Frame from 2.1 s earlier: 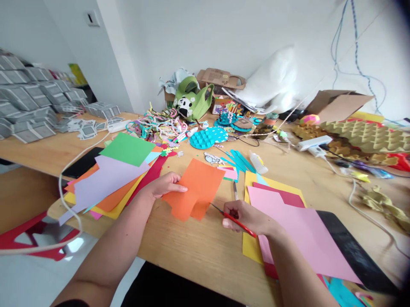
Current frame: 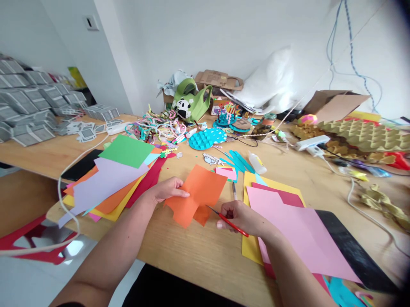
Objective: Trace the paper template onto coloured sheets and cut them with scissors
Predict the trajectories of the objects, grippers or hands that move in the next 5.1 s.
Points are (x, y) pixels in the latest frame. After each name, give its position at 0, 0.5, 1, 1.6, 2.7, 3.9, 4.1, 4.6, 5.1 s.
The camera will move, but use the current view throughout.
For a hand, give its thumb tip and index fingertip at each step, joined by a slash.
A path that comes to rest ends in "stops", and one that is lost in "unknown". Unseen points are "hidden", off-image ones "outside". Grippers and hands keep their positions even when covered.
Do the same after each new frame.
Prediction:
large notched orange sheet: (199, 192) (200, 193) (200, 193) (202, 194) (189, 176) stops
red-handled scissors: (228, 222) (227, 222) (227, 221) (227, 222) hidden (220, 249) stops
left hand: (191, 197)/(191, 198) (193, 198)/(191, 200) (194, 198)/(193, 199) (195, 200)/(195, 201) (189, 180)/(187, 180) stops

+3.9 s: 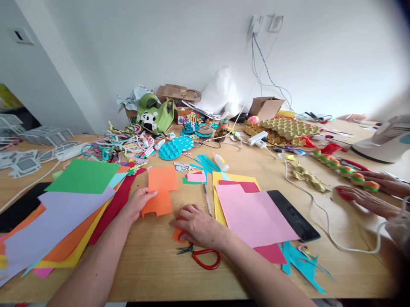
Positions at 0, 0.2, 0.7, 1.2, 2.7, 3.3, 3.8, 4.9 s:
large notched orange sheet: (160, 189) (162, 189) (163, 188) (163, 188) (151, 185) (150, 185) (144, 177) (152, 185)
small orange paper rectangle: (179, 235) (179, 235) (178, 233) (179, 232) (184, 228) (195, 207) (200, 179) (195, 175)
left hand: (161, 193)/(159, 192) (161, 193)/(160, 192) (162, 193)/(160, 192) (161, 193)/(160, 192) (157, 191)/(158, 190) (157, 191)/(158, 191) (151, 185)/(151, 184) (161, 193)/(164, 192)
right hand: (179, 240)/(173, 226) (180, 239)/(177, 227) (179, 240)/(174, 227) (179, 245)/(175, 226) (185, 230)/(182, 229) (197, 209)/(192, 211) (203, 179)/(207, 178) (184, 183)/(186, 183)

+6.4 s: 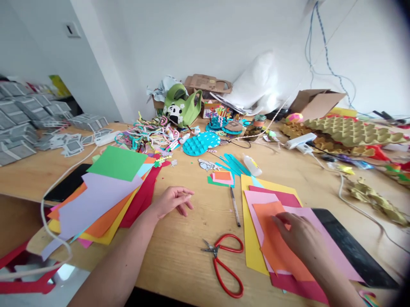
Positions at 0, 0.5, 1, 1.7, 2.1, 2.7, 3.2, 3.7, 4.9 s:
large notched orange sheet: (277, 239) (248, 211) stops
red-handled scissors: (224, 258) (223, 259) (216, 245) (208, 242) stops
green paper sheet: (118, 163) (118, 163) (118, 163) (118, 163) (118, 163) (118, 163) (113, 166) (114, 173) (106, 174)
stack of coloured paper sheets: (94, 202) (94, 202) (94, 202) (94, 202) (94, 202) (94, 202) (91, 196) (93, 201) (80, 204)
left hand: (193, 197)/(195, 195) (190, 192)/(191, 193) (191, 191)/(190, 193) (178, 180)/(181, 181) (179, 186)/(181, 180) (119, 207)/(112, 196) (118, 205)/(110, 196) (115, 204)/(105, 192) (118, 192)/(122, 181)
right hand: (276, 216)/(278, 218) (231, 270)/(224, 255) (219, 241)/(220, 247) (171, 172)/(172, 165) (180, 186)/(176, 184) (132, 164)/(143, 154) (140, 156)/(138, 152) (140, 163)/(136, 158) (145, 161)/(144, 161)

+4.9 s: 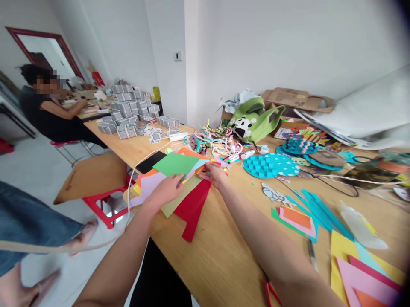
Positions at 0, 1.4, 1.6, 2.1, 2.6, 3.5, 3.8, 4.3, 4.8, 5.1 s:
green paper sheet: (176, 165) (168, 162) (169, 162) (175, 165) (174, 163) (175, 165) (173, 164) (169, 163) stops
left hand: (180, 184)/(184, 175) (174, 175)/(176, 168) (176, 176)/(179, 170) (187, 186)/(181, 171) (187, 183)/(182, 170) (189, 186)/(183, 172) (180, 181)/(181, 175) (176, 176)/(177, 172) (175, 177)/(176, 158) (179, 180)/(182, 174)
right hand: (205, 164)/(204, 164) (187, 190)/(188, 189) (191, 164)/(187, 172) (193, 176)/(192, 171) (189, 171)/(193, 172) (193, 176)/(194, 174) (192, 175)/(193, 174) (190, 176)/(194, 173) (192, 174)/(197, 173) (197, 167)/(192, 171)

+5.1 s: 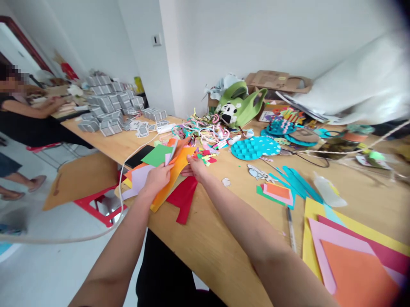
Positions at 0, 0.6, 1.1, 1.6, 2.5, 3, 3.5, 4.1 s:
green paper sheet: (157, 155) (155, 155) (154, 155) (161, 156) (168, 158) (179, 145) (203, 191) (230, 227)
stack of coloured paper sheets: (149, 177) (146, 175) (146, 176) (150, 176) (157, 178) (159, 173) stops
left hand: (169, 170)/(173, 165) (168, 166)/(168, 169) (168, 166)/(168, 172) (173, 172)/(173, 175) (180, 200)/(181, 191) (172, 191)/(165, 175) (179, 185)/(173, 175) (204, 203)/(203, 200)
right hand: (186, 156)/(182, 161) (188, 186)/(184, 187) (188, 182)/(184, 177) (184, 164)/(185, 173) (172, 175)/(173, 168) (197, 152)/(194, 150) (223, 189)/(225, 189) (266, 234)/(270, 243)

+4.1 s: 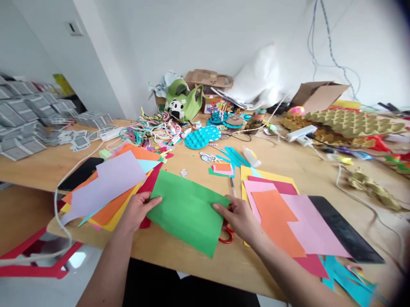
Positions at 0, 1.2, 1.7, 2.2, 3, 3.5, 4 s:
green paper sheet: (188, 211) (183, 202) (186, 212) (189, 192) (128, 166) (106, 177) (107, 177)
stack of coloured paper sheets: (112, 184) (112, 184) (112, 184) (112, 184) (112, 184) (112, 184) (115, 202)
right hand: (212, 204)/(218, 210) (207, 223)/(204, 210) (219, 186)/(225, 201) (219, 166)/(230, 176) (164, 154)/(164, 153) unknown

